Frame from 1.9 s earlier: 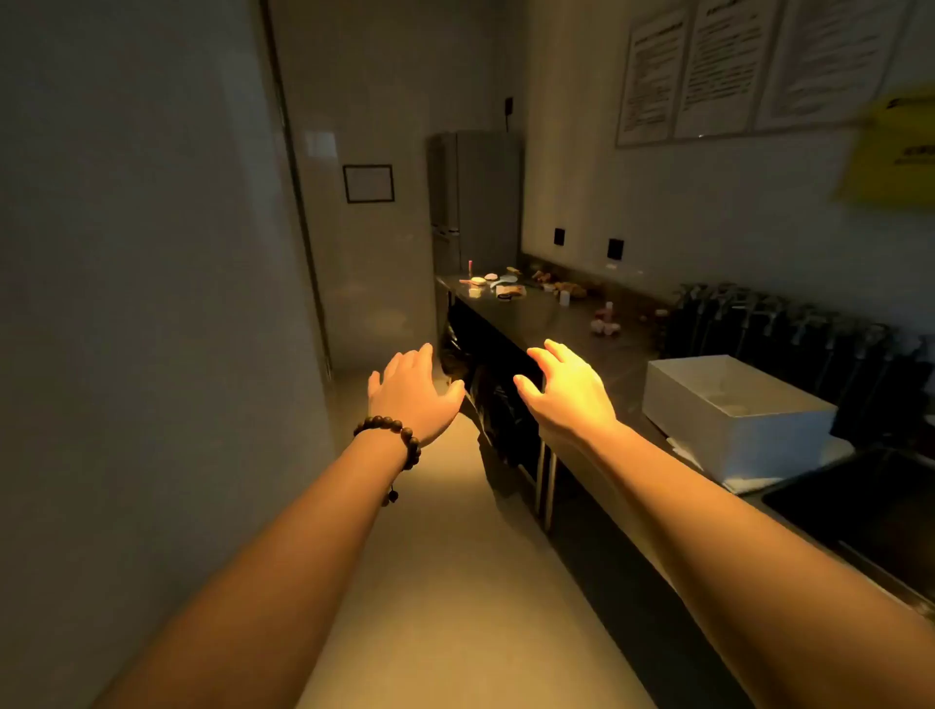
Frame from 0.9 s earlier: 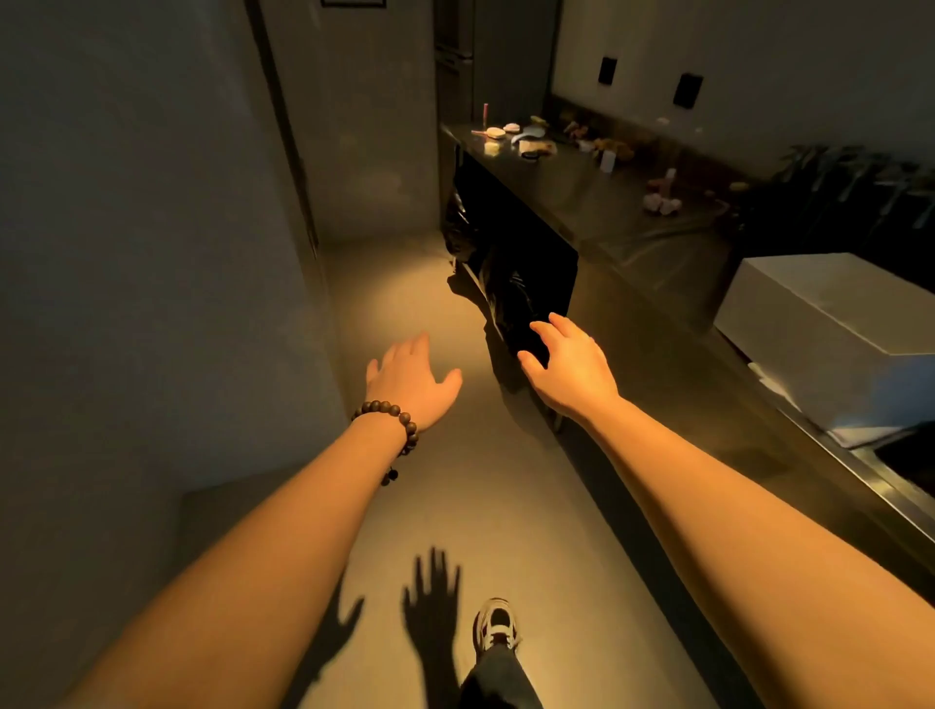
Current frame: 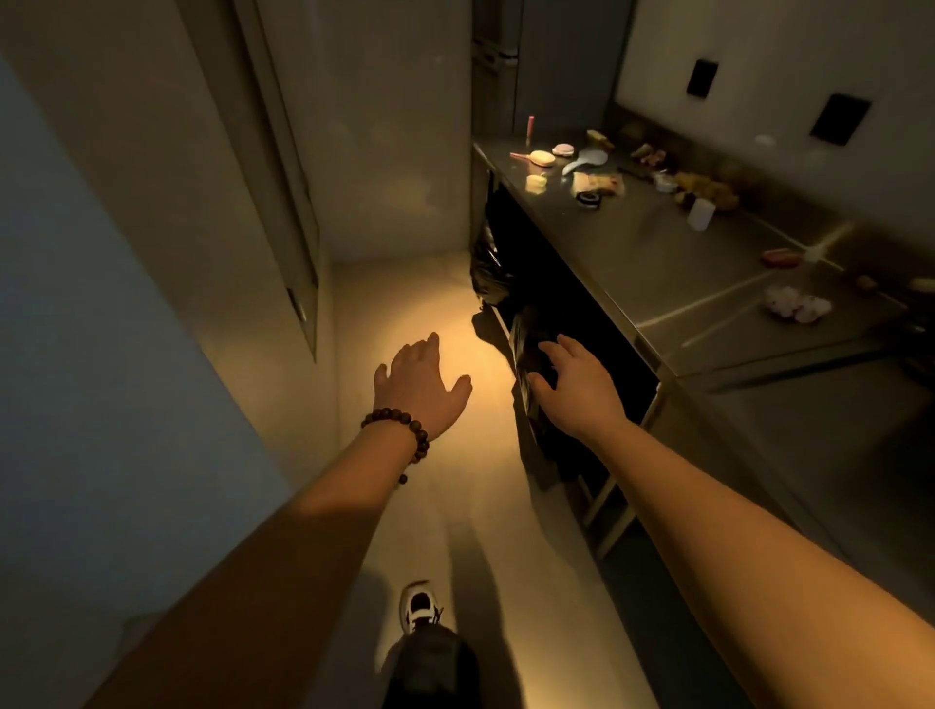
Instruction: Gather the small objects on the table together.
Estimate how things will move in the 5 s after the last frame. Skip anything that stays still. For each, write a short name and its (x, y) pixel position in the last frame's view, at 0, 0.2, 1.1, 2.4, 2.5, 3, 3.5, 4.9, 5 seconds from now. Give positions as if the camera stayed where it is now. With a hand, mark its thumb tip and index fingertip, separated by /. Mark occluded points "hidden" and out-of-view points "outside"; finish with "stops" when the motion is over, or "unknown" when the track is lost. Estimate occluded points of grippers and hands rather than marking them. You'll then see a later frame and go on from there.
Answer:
small clear case with yellow contents: (536, 184) (536, 184) (536, 184) (536, 184) (536, 184) (536, 184) (550, 177) (670, 254) (670, 262)
round black compact with gold ring: (587, 199) (587, 199) (587, 199) (587, 199) (587, 199) (587, 199) (588, 197) (684, 276) (683, 281)
left hand: (465, 372)/(433, 330) (448, 317)/(424, 285) (483, 187)/(474, 169) (556, 157)/(570, 145) (553, 158)/(568, 147) (538, 171)/(562, 171) (545, 179)/(555, 176) (662, 252)/(682, 251) (660, 261)/(682, 259)
right hand: (531, 371)/(542, 339) (500, 316)/(512, 295) (514, 183)/(522, 178) (571, 167)/(590, 165) (567, 166)/(584, 165) (573, 184)/(596, 176) (579, 198)/(598, 193) (670, 264)/(701, 268) (669, 269)/(701, 273)

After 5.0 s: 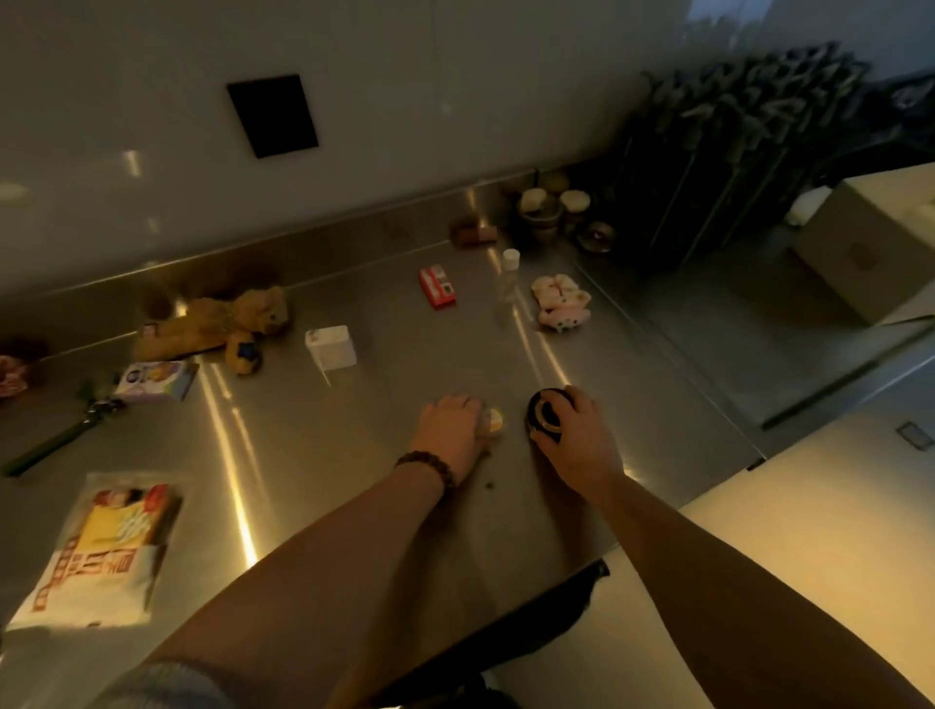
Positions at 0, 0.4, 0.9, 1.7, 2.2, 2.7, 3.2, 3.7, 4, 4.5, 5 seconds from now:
small white plastic box: (330, 346) (330, 346) (330, 346) (454, 324) (506, 373) (498, 381) (498, 381) (498, 381) (503, 386) stops
small clear bottle with white cap: (508, 272) (508, 272) (508, 272) (506, 274) (527, 356) stops
small red pack: (437, 285) (437, 285) (437, 285) (437, 285) (437, 285) (437, 285) (448, 294) (467, 371) (475, 395) (476, 379) (476, 379)
pale pink fluffy scrunchie: (561, 301) (561, 301) (561, 301) (561, 301) (561, 301) (561, 301) (545, 313) (555, 368) (557, 386) (563, 380) (563, 380)
left hand: (490, 438)/(482, 403) (483, 420)/(454, 367) (356, 356)/(317, 291) (464, 322)/(448, 298) (523, 378)/(507, 357) (491, 303)/(465, 288) (469, 306)/(439, 262) (462, 368)/(468, 340) (474, 383)/(485, 361) (451, 351)/(429, 329) (441, 360)/(411, 339)
right hand: (535, 429)/(546, 388) (514, 410)/(532, 365) (446, 356)/(464, 315) (505, 278)/(502, 261) (523, 369)/(518, 344) (536, 315)/(537, 277) (541, 342)/(535, 312) (557, 372)/(538, 349) (562, 367)/(538, 358) (498, 257)/(485, 240) (483, 254)/(473, 235)

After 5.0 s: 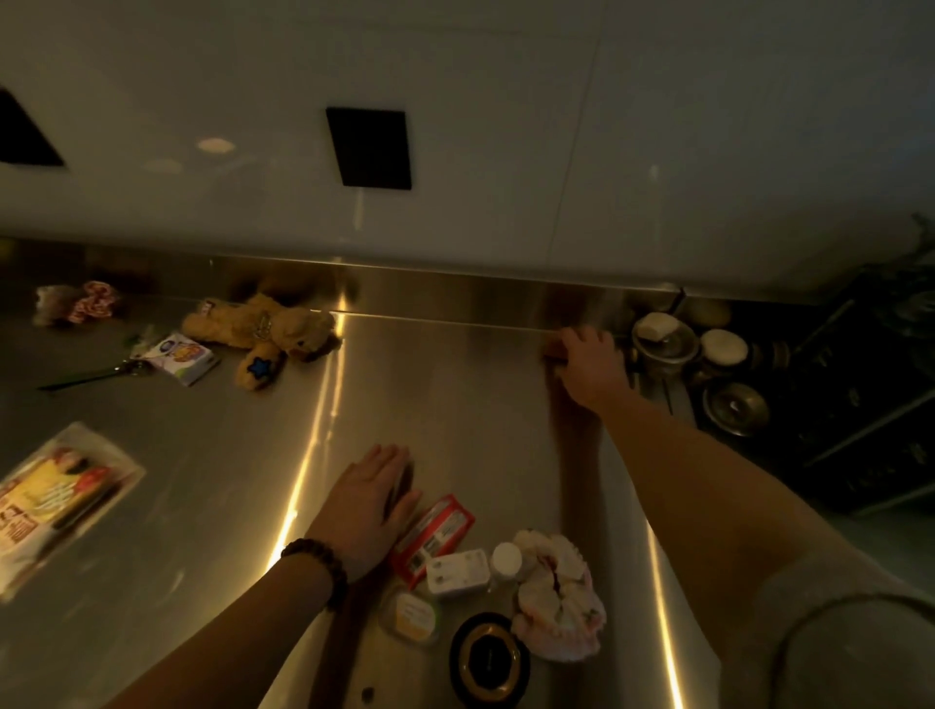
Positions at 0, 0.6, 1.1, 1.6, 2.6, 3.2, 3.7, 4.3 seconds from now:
small white plastic box: (457, 572) (457, 572) (457, 572) (460, 588) (446, 618) stops
small clear bottle with white cap: (505, 563) (505, 563) (505, 563) (508, 564) hidden hidden hidden (494, 587)
small red pack: (434, 538) (434, 538) (440, 532) (459, 545) (442, 548) stops
pale pink fluffy scrunchie: (557, 595) (557, 595) (557, 595) (564, 604) hidden hidden hidden (534, 636)
reddish-brown lip gloss tube: (557, 348) (525, 405) (487, 514) (503, 524) hidden hidden hidden (489, 553)
pink oval case: hidden hidden hidden hidden outside outside outside (123, 514)
white and yellow printed packet: (56, 501) (56, 501) (56, 501) (56, 501) (56, 501) (93, 477) (155, 481) (282, 492)
left hand: (416, 485)/(406, 438) (428, 515)/(421, 466) (426, 568)/(441, 504) (478, 643)/(462, 514) (276, 551)/(254, 479) outside outside (165, 546)/(172, 471)
right hand: (561, 366)/(561, 337) (529, 398)/(532, 393) (483, 526)/(467, 497) (523, 613)/(499, 493) (300, 563)/(318, 476) outside (23, 514)/(41, 497) (180, 539)/(216, 473)

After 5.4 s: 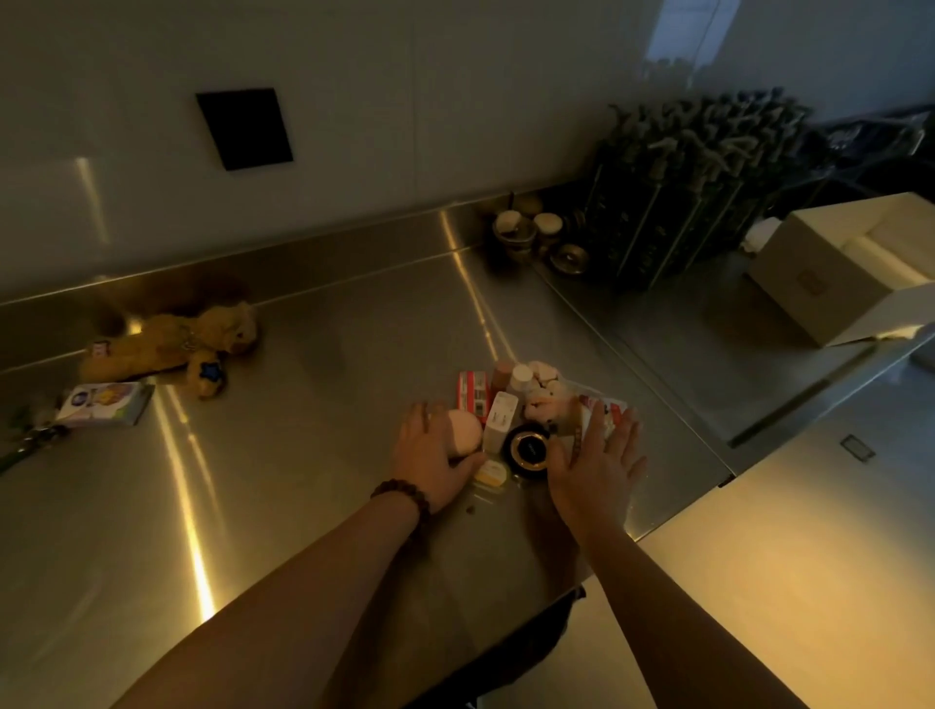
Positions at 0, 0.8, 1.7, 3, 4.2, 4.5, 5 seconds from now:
white and yellow printed packet: (599, 424) hidden hidden (577, 457) stops
light blue hairbrush: outside outside outside (208, 474) (425, 388) (424, 387) hidden
pink shell-shaped compact mirror: outside outside outside (129, 519) (373, 414) (369, 417) hidden
keychain with green strap: (0, 459) (0, 459) outside (248, 458) (542, 395) (530, 445) hidden
left hand: (483, 453)/(443, 401) outside outside (197, 548)/(166, 483) (420, 436)/(390, 389) (420, 442)/(385, 387) (257, 478)/(197, 436)
right hand: (556, 434)/(599, 398) (71, 523)/(72, 467) outside (264, 469)/(257, 457) (556, 388)/(553, 383) (549, 371)/(541, 361) (262, 433)/(263, 397)

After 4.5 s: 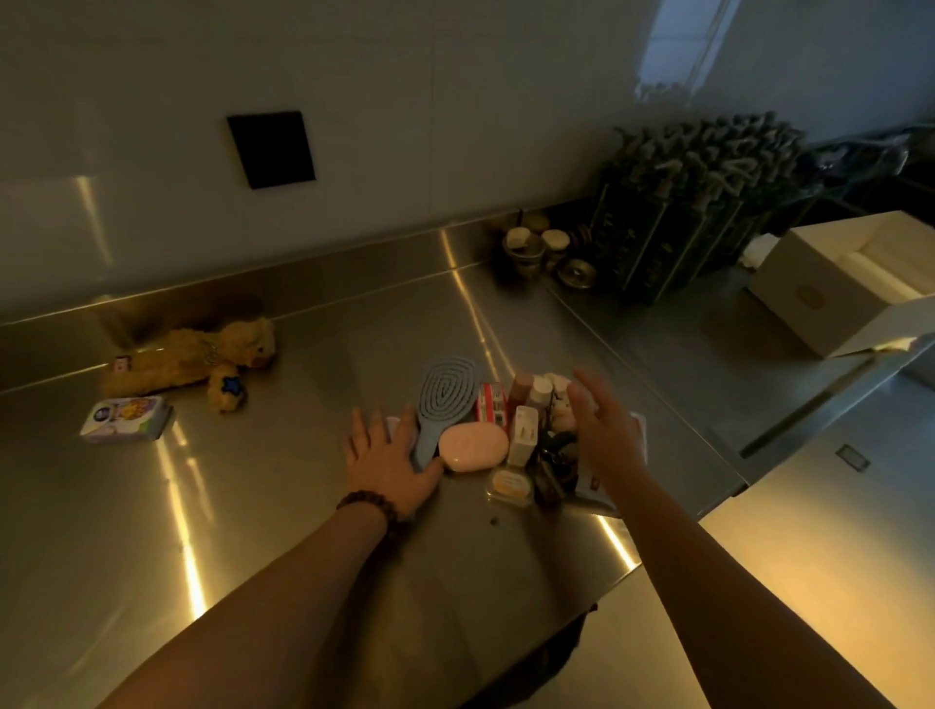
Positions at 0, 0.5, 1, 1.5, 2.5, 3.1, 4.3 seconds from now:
lip balm with pink cap: outside outside outside outside outside outside (335, 456)
cream comb with brown handle: outside outside outside outside outside outside (449, 399)
left hand: (443, 455)/(406, 400) (287, 492)/(226, 450) outside outside outside outside (351, 475)/(346, 464)
right hand: (573, 384)/(565, 374) (293, 447)/(294, 410) outside outside outside outside (449, 460)/(458, 442)

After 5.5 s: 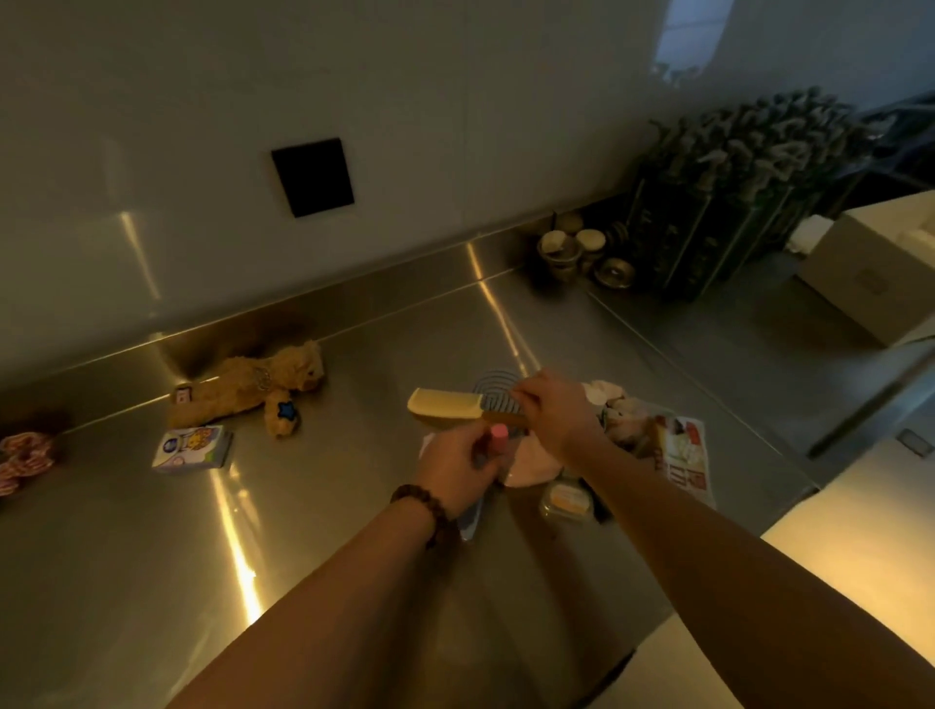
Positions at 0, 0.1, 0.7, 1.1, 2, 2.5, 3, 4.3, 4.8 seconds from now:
lip balm with pink cap: (497, 439) (512, 459) (519, 492) (524, 496) hidden hidden hidden (522, 495) hidden
red checked scrunchie with animal charm: (23, 459) (23, 459) (23, 459) (23, 459) (23, 459) (33, 458) (256, 392) (511, 459) hidden
small tissue pack: (191, 447) (191, 447) (191, 447) (191, 447) (191, 447) (186, 448) (330, 363) (590, 489) hidden
left hand: (508, 445)/(507, 444) (522, 471)/(518, 457) (519, 509)/(522, 485) (509, 511)/(512, 469) (88, 496)/outside (42, 467)/(19, 452) (250, 403)/(246, 385) (505, 447)/(505, 404) (267, 415)/(219, 373)
right hand: (515, 389)/(510, 391) (528, 411)/(521, 412) (538, 507)/(531, 507) (527, 521)/(551, 466) (184, 455)/(187, 406) (175, 469)/(188, 426) (313, 385)/(333, 341) (561, 482)/(589, 429) (303, 414)/(310, 359)

